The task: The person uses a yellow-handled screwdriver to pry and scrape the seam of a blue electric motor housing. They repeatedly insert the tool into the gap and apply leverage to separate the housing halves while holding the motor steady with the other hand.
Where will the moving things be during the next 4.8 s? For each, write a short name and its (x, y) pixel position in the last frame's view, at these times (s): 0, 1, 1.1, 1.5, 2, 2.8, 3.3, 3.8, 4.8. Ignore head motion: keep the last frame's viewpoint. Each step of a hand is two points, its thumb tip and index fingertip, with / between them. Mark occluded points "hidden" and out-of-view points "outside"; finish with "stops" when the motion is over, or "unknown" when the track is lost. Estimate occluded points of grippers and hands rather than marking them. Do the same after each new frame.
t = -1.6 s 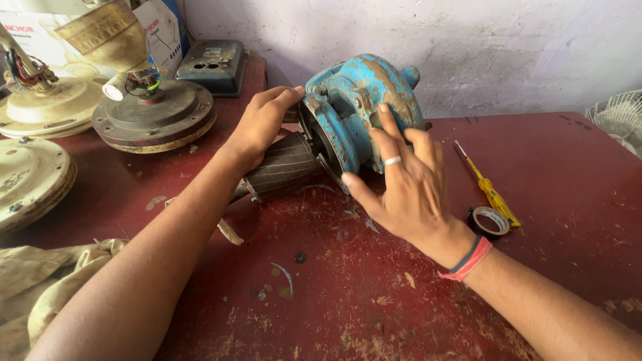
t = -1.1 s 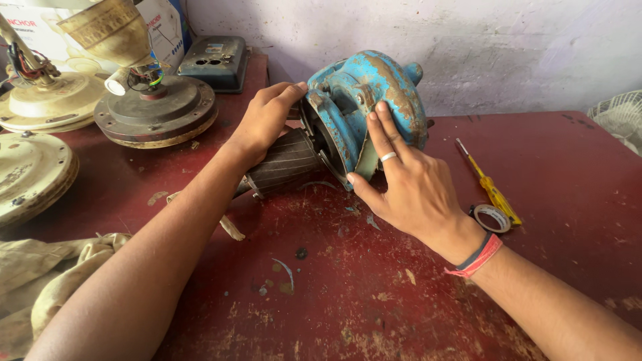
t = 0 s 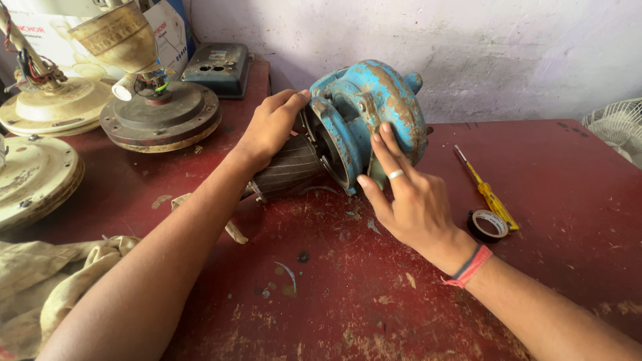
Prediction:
grey-green sandpaper strip: (376, 170) (388, 135) (388, 135) hidden hidden hidden hidden hidden hidden
right hand: (360, 177)/(377, 130) (380, 161)/(377, 142) (378, 174)/(379, 142) (382, 175)/(383, 133) (377, 176)/(382, 129) (370, 175)/(384, 121) (364, 186)/(381, 124) (361, 198)/(370, 138) (362, 191)/(382, 124)

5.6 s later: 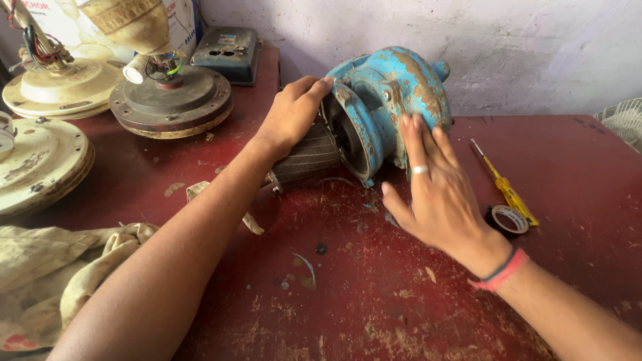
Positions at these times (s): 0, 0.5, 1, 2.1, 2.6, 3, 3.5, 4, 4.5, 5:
grey-green sandpaper strip: hidden hidden hidden hidden hidden hidden (441, 139) (425, 135) (417, 136) (416, 153)
right hand: (386, 184)/(415, 114) (389, 190)/(420, 120) (383, 175)/(416, 105) (390, 176)/(417, 110) (387, 167)/(418, 101) (409, 146)/(408, 120) (422, 141)/(434, 134) (417, 142)/(423, 127) (399, 163)/(409, 120) (389, 168)/(404, 116)

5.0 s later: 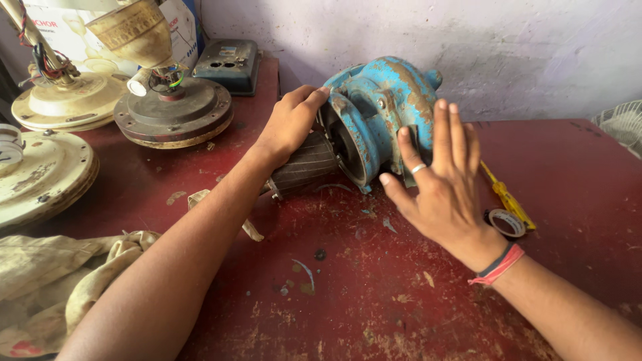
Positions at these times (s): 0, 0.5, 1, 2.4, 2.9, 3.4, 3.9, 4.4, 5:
blue motor housing with rotor: (371, 116) (372, 121) (375, 116) (374, 118) (373, 116) (382, 117) (380, 119) (393, 120) (393, 120)
yellow-handled screwdriver: (500, 189) (500, 189) (500, 189) (500, 189) (500, 189) (486, 173) (477, 163) (525, 204) (448, 173)
grey-green sandpaper strip: (410, 160) (410, 162) (409, 164) (396, 158) (399, 165) (376, 208) stops
left hand: (324, 89)/(326, 100) (323, 90)/(326, 101) (324, 89)/(327, 100) (324, 90)/(328, 101) (345, 98)/(336, 81) (382, 132)/(370, 116) (374, 118)/(372, 114) (373, 120)/(395, 102) (375, 129)/(391, 108)
right hand: (384, 175)/(397, 124) (382, 171)/(396, 119) (386, 179)/(403, 126) (398, 179)/(392, 138) (408, 172)/(412, 157) (484, 140)/(489, 144) (469, 178)/(480, 171) (511, 144)/(514, 140) (451, 158)/(459, 145)

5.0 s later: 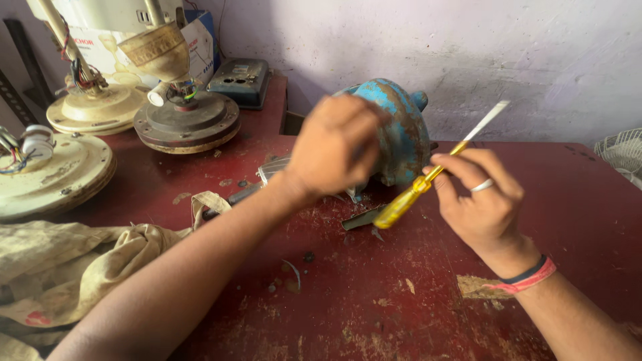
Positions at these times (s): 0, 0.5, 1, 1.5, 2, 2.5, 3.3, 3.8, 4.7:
blue motor housing with rotor: (383, 130) (366, 131) stops
yellow-handled screwdriver: (426, 180) (501, 100) (419, 107) (406, 130) (412, 125) (407, 126) (406, 99) (393, 96) (381, 94)
left hand: (366, 140)/(380, 120) (330, 95)/(329, 116) (326, 100)/(331, 113) stops
right hand: (435, 167)/(441, 156) (467, 103)/(451, 110) (389, 117)/(396, 116) (381, 122)/(386, 120) (388, 121)/(389, 119) (389, 120)/(390, 117) (386, 110)/(389, 112) (380, 114)/(388, 119) (381, 114)/(385, 118)

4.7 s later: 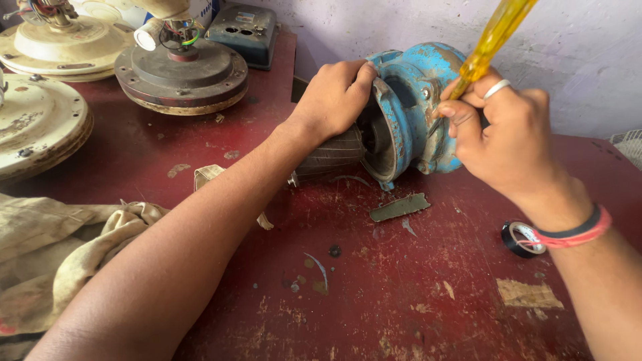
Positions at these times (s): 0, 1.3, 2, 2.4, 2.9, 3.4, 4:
yellow-handled screwdriver: (478, 62) (471, 219) (455, 208) (469, 208) (474, 206) (502, 205) (536, 163)
left hand: (371, 64)/(370, 83) (373, 64)/(369, 86) (373, 66)/(371, 86) (375, 66)/(370, 86) (374, 65)/(373, 82) (391, 74)/(394, 76) (401, 82)/(400, 84)
right hand: (452, 91)/(455, 96) (437, 165)/(449, 171) (431, 157)/(442, 163) (434, 161)/(445, 161) (436, 160)/(446, 161) (444, 144)/(450, 146) (451, 133)/(455, 134)

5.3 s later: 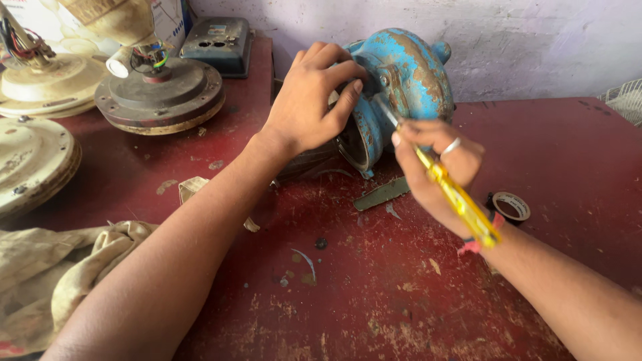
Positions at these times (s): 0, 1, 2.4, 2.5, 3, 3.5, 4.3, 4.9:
yellow-handled screwdriver: (439, 175) (423, 188) (476, 176) (476, 184) (475, 182) (468, 182) (463, 188) (466, 182)
left hand: (356, 89)/(359, 77) (362, 108)/(372, 89) (366, 115)/(369, 89) stops
right hand: (396, 135)/(403, 134) (393, 143)/(404, 145) (433, 132)/(434, 128) (433, 134)/(436, 131) (434, 131)/(430, 128) (430, 128)/(426, 123) (422, 129)/(421, 121) (429, 128)/(428, 128)

